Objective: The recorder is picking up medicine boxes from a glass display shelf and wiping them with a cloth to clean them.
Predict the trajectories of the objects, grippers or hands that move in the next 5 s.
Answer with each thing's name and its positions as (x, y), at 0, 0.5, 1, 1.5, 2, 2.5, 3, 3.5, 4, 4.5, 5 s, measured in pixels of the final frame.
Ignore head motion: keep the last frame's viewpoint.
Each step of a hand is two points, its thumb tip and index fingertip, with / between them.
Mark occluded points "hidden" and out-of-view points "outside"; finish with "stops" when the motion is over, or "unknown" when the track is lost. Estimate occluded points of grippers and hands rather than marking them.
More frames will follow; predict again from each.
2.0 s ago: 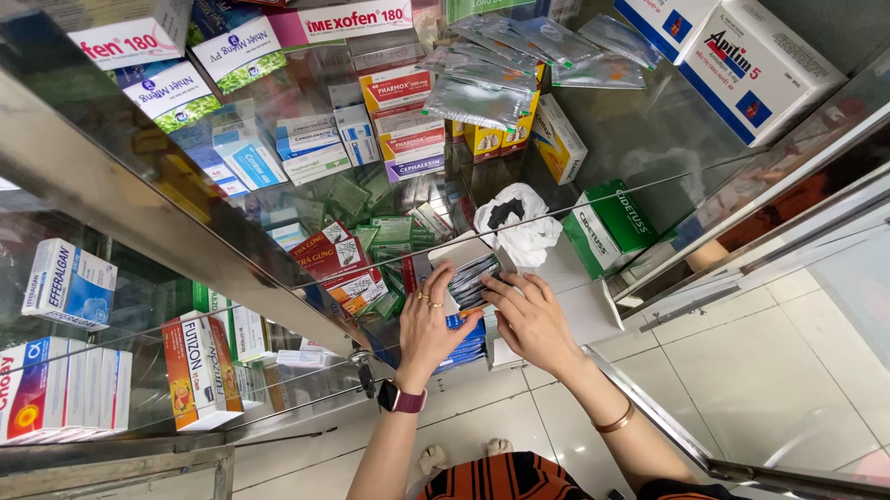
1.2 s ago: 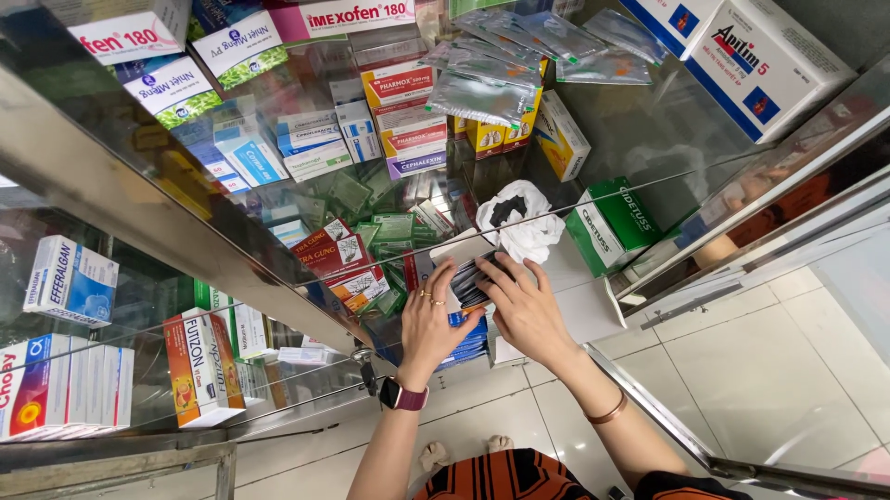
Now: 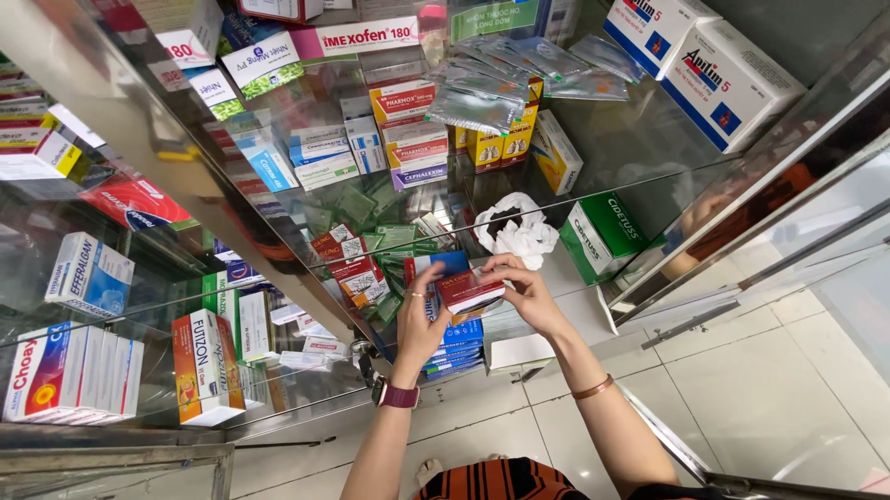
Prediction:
red and orange Tra Gung box: (469, 292) (470, 291) (469, 290) (354, 230) (332, 238) stops
red and orange Tra Gung box: (278, 7) (278, 7) (278, 7) (278, 7) (278, 7) outside outside (533, 243) (477, 288) (464, 285) (467, 286)
left hand: (453, 299)/(435, 262) (466, 307)/(450, 274) (456, 302)/(448, 275) (449, 303)/(437, 289) (454, 307)/(451, 288) (451, 298)/(448, 284) (452, 296)/(449, 285) (451, 296)/(447, 285) (459, 304)/(433, 261) stops
right hand: (497, 297)/(480, 281) (491, 304)/(481, 289) (488, 319)/(483, 294) (375, 263)/(375, 225) (453, 370)/(413, 324) (284, 3)/outside outside (591, 298)/(598, 240) (500, 316)/(498, 294) (478, 319)/(492, 285) (480, 291)/(486, 283)

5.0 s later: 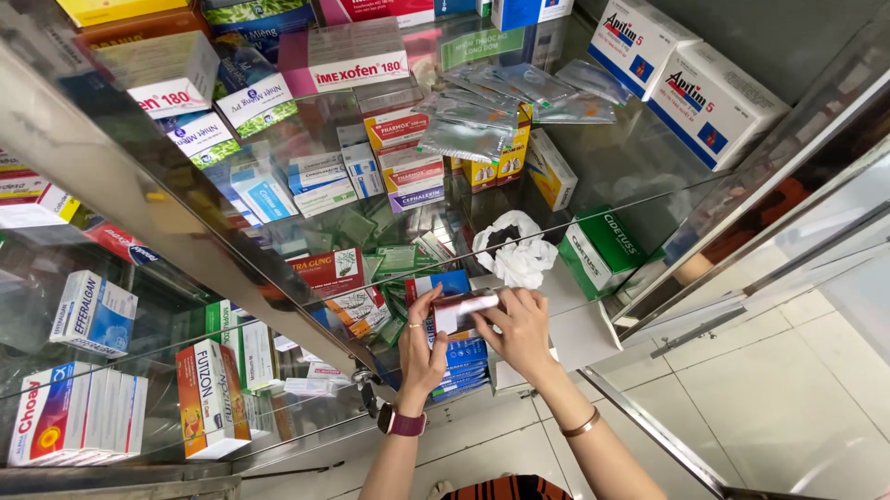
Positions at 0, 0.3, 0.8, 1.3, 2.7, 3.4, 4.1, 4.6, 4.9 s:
silver foil sachet: hidden hidden hidden hidden (487, 161) (449, 295) (454, 294) hidden hidden
silver foil sachet: (594, 81) (594, 81) (594, 81) (594, 81) (594, 81) (594, 81) (594, 81) (594, 81) (577, 76)
left hand: (446, 325)/(429, 289) (453, 318)/(415, 283) (420, 321)/(427, 288) (473, 333)/(438, 288) (471, 332)/(435, 289) (474, 332)/(423, 283) (472, 333)/(447, 303) stops
right hand: (478, 316)/(484, 308) (472, 321)/(467, 276) (471, 333)/(473, 280) (535, 382)/(514, 336) (541, 158)/(542, 158) (458, 296)/(461, 290) (462, 305)/(468, 279) (558, 194)/(577, 157) (557, 133)/(580, 58)

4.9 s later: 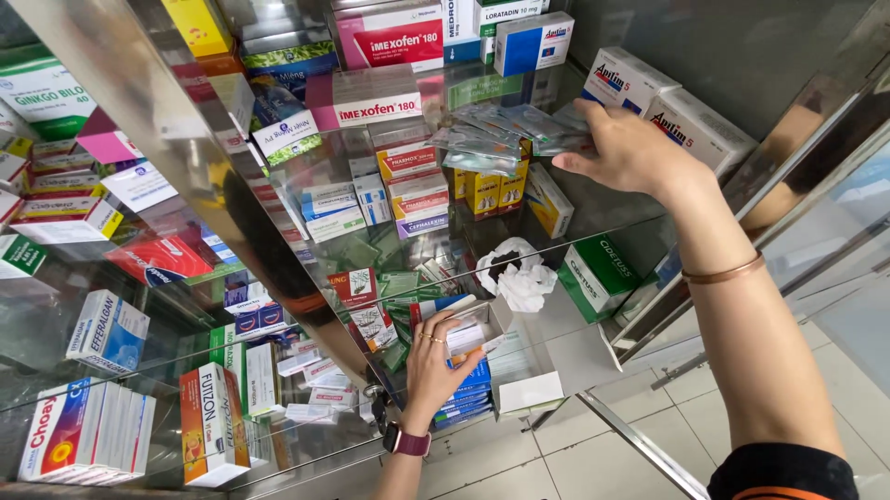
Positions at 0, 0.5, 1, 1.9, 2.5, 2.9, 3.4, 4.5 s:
silver foil sachet: (574, 118) (578, 129) (522, 220) (496, 335) (460, 333) (460, 331) (466, 323) hidden
silver foil sachet: (560, 143) (579, 136) (498, 223) (490, 233) (490, 233) (490, 233) (490, 233) (489, 368)
right hand: (558, 166)/(577, 103) (611, 124)/(608, 114) (540, 223)/(545, 219) (520, 330)/(514, 320) (470, 323)/(471, 319) (475, 319)/(471, 314) (474, 323)/(480, 307) (504, 376)/(499, 367)

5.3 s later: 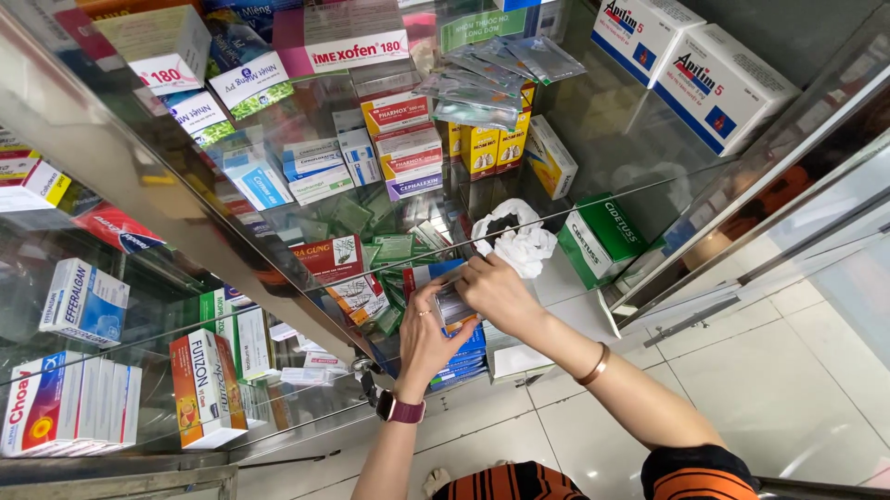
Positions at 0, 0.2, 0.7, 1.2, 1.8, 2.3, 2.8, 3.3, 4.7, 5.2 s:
silver foil sachet: (545, 58) (545, 58) (545, 58) (534, 54) (515, 327) (457, 293) (456, 299) (451, 291) hidden hidden
silver foil sachet: hidden hidden hidden hidden (510, 59) (510, 59) (510, 59) (510, 59) (598, 98) (495, 290)
left hand: (477, 321)/(435, 286) (475, 320)/(443, 291) (475, 317)/(450, 295) (475, 318)/(450, 297) (474, 319)/(448, 291) (477, 318)/(433, 279) (476, 321)/(435, 287) (472, 320)/(456, 305) (471, 316)/(447, 294) (475, 319)/(449, 295)
right hand: (474, 292)/(473, 286) (475, 288)/(465, 277) (554, 325)/(522, 290) (538, 88)/(541, 32) (549, 328)/(524, 302) (474, 298)/(474, 293) (473, 301)/(472, 287) (467, 292)/(471, 279) (612, 118)/(626, 107) (498, 323)/(510, 291)

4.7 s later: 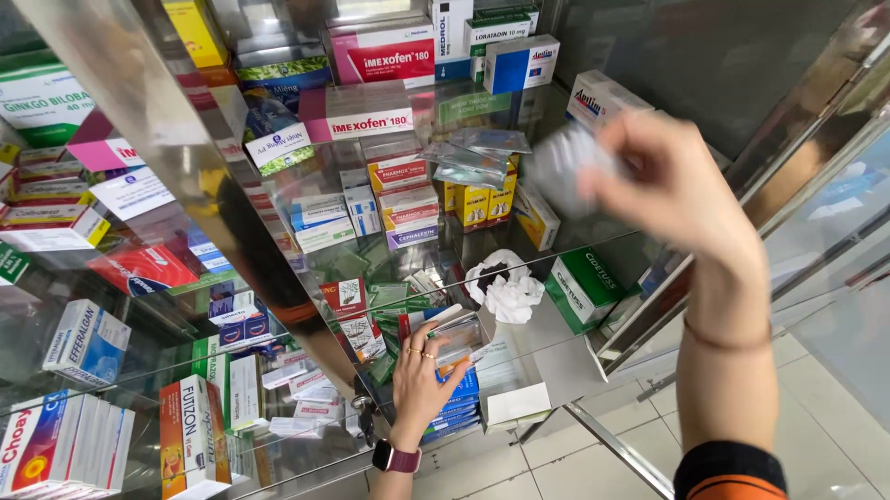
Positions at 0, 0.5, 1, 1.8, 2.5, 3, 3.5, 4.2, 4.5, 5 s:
silver foil sachet: (570, 169) (489, 335) (458, 341) (451, 334) hidden hidden hidden hidden hidden hidden
silver foil sachet: (492, 140) (492, 140) (492, 140) (492, 140) (473, 115) (536, 163) (516, 344) (449, 338) hidden hidden
right hand: (581, 185)/(592, 177) (492, 366)/(502, 335) (469, 333)/(467, 319) (464, 353)/(471, 334) (492, 143)/(496, 115) (523, 170)/(532, 139) (545, 353)/(541, 343) (458, 348)/(459, 338) (501, 383)/(489, 361) (474, 148)/(502, 119)

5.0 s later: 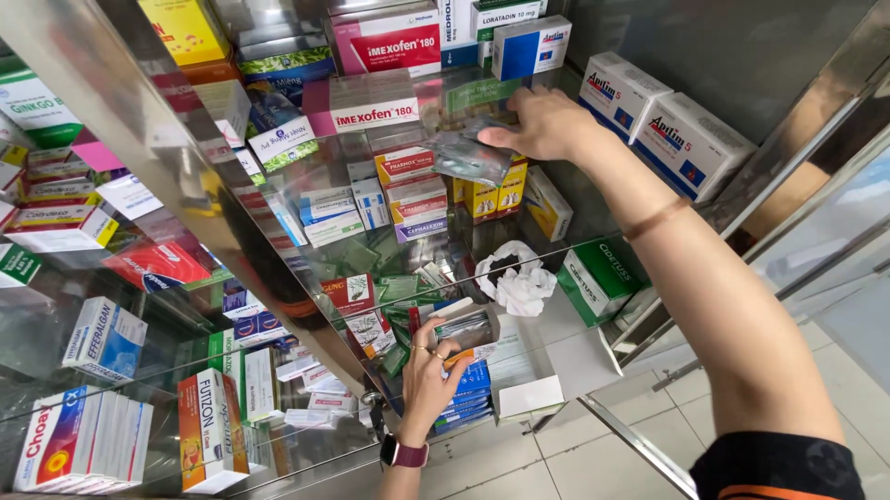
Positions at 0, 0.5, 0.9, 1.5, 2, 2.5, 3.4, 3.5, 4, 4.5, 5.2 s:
silver foil sachet: (494, 128) (541, 119) (514, 334) (457, 336) (459, 340) (459, 340) (458, 340) (459, 340) hidden hidden hidden
silver foil sachet: (466, 153) (466, 153) (466, 153) (466, 153) (466, 153) (466, 153) (466, 153) (466, 153) (466, 153) (458, 148) (499, 351)
left hand: (471, 359)/(456, 351) (473, 358)/(455, 349) (474, 359)/(439, 335) (473, 360)/(438, 334) (469, 360)/(437, 333) (470, 362)/(438, 335) (475, 362)/(438, 337) (476, 361)/(438, 335) (471, 361)/(437, 341) (469, 360)/(439, 348) (471, 364)/(443, 348)
right hand: (483, 136)/(512, 105) (541, 133)/(546, 83) (537, 351)/(534, 337) (470, 345)/(464, 332) (472, 361)/(465, 331) (473, 361)/(465, 320) (479, 345)/(473, 330) (478, 345)/(474, 329) (537, 316)/(531, 301) (468, 179)/(478, 131) (514, 371)/(513, 361)

